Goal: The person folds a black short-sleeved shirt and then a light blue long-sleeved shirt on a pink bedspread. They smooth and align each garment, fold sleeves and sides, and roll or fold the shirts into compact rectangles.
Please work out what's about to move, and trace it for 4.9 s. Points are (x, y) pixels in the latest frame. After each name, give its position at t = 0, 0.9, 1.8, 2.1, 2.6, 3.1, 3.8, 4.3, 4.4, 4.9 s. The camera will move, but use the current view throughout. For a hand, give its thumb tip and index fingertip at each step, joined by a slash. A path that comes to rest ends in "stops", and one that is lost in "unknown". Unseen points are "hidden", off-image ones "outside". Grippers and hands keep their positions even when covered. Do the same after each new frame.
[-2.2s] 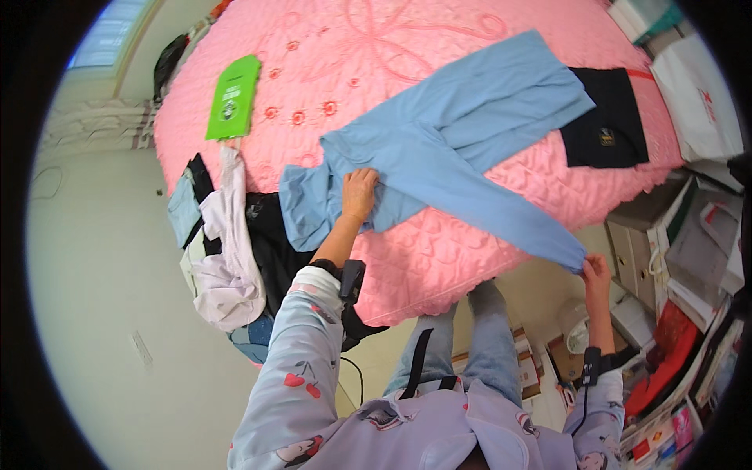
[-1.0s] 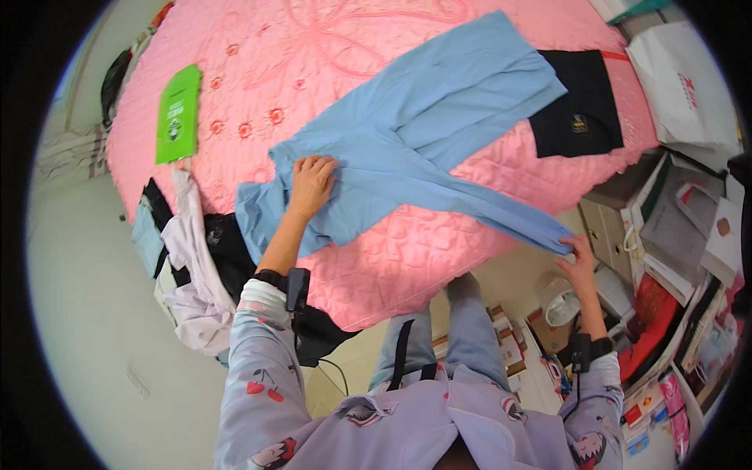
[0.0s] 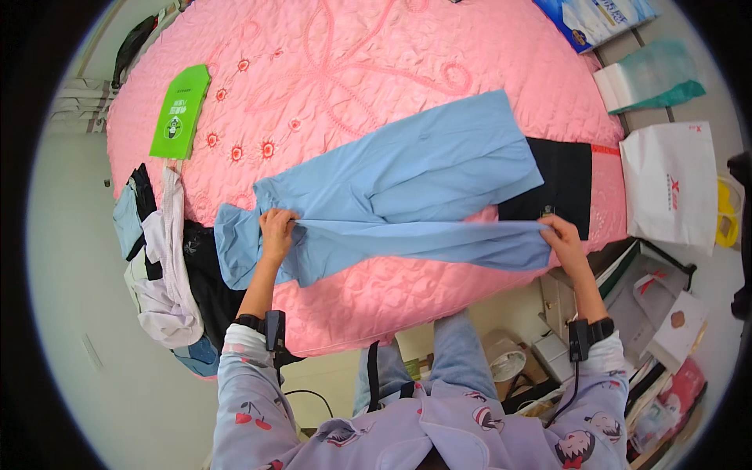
light blue long-sleeved hooded shirt: (394, 190) (401, 180) (383, 187) (377, 193) (372, 197) (375, 194) (386, 190) (371, 193) (362, 194) (324, 209)
left hand: (293, 223)/(295, 218) (363, 197)/(360, 174) (332, 202)/(325, 180) unknown
right hand: (542, 234)/(538, 228) (516, 145)/(515, 144) (414, 234)/(411, 229) (380, 216)/(380, 213) (400, 234)/(403, 234) (440, 212)/(436, 209) (505, 168)/(509, 144) (486, 179)/(488, 158) (477, 187)/(476, 168) (401, 219)/(392, 208)

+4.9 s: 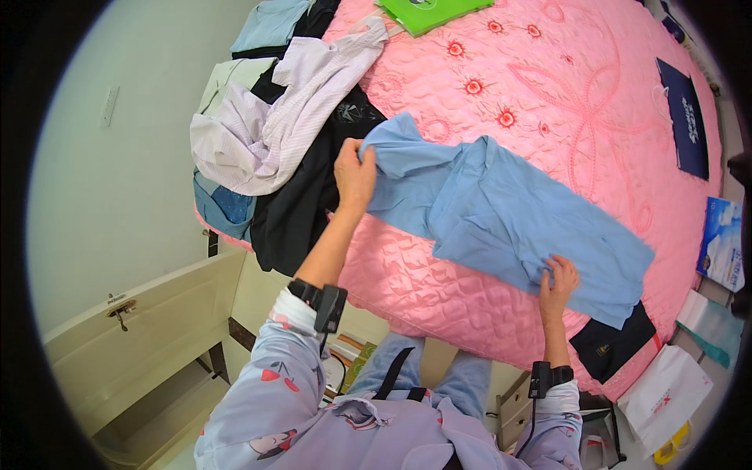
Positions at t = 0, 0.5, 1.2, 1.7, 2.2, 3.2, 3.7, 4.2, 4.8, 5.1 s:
light blue long-sleeved hooded shirt: (526, 223) (548, 231) (539, 223) (521, 225) (518, 222) (519, 211) (516, 213) (514, 211) (520, 213) (512, 209)
left hand: (372, 147)/(367, 149) (473, 251)/(477, 234) (453, 246)/(461, 247) (435, 218)/(439, 211) (436, 200)/(436, 193) (450, 185)/(449, 179) (446, 197)/(443, 194) (449, 201)/(444, 198) (438, 207)/(434, 203) (471, 203)/(463, 186)
right hand: (545, 274)/(549, 262) (535, 242)/(534, 233) (512, 193)/(510, 172) (478, 222)/(482, 215) (495, 191)/(506, 196) (494, 221)/(494, 223) (483, 158)/(489, 158) (472, 167)/(477, 164) (507, 166)/(505, 157) (488, 196)/(470, 178)

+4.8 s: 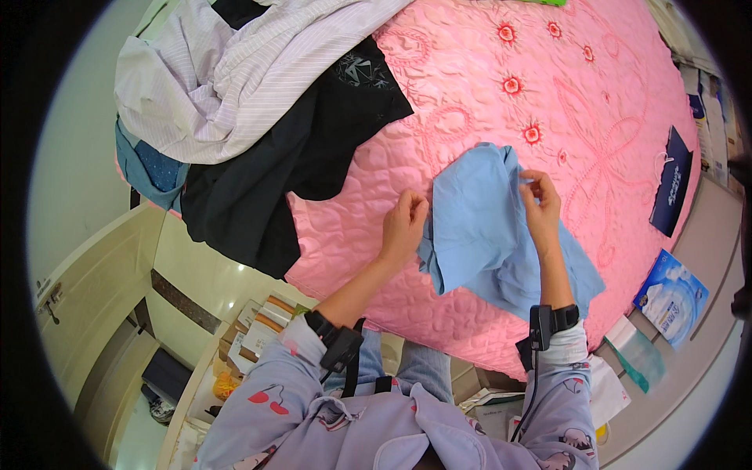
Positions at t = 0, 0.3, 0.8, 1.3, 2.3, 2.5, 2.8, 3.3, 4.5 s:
light blue long-sleeved hooded shirt: (522, 244) (523, 248) (520, 246) (520, 245) (520, 243) (535, 249) (532, 256) (534, 262) (531, 264)
left hand: (429, 209)/(425, 202) (477, 223)/(475, 204) (422, 241)/(425, 229) (457, 270)/(450, 260) (433, 244)/(427, 223) (456, 219)/(457, 198) (461, 183)/(460, 163) (458, 174)/(470, 161) (534, 281)/(552, 264)
right hand: (520, 188)/(520, 177) (499, 223)/(488, 200) (499, 199)/(484, 197) (512, 192)/(503, 188) (513, 158)/(515, 147) (532, 199)/(531, 197) (507, 216)/(508, 217) (519, 226)/(519, 224) (566, 312)/(581, 321)

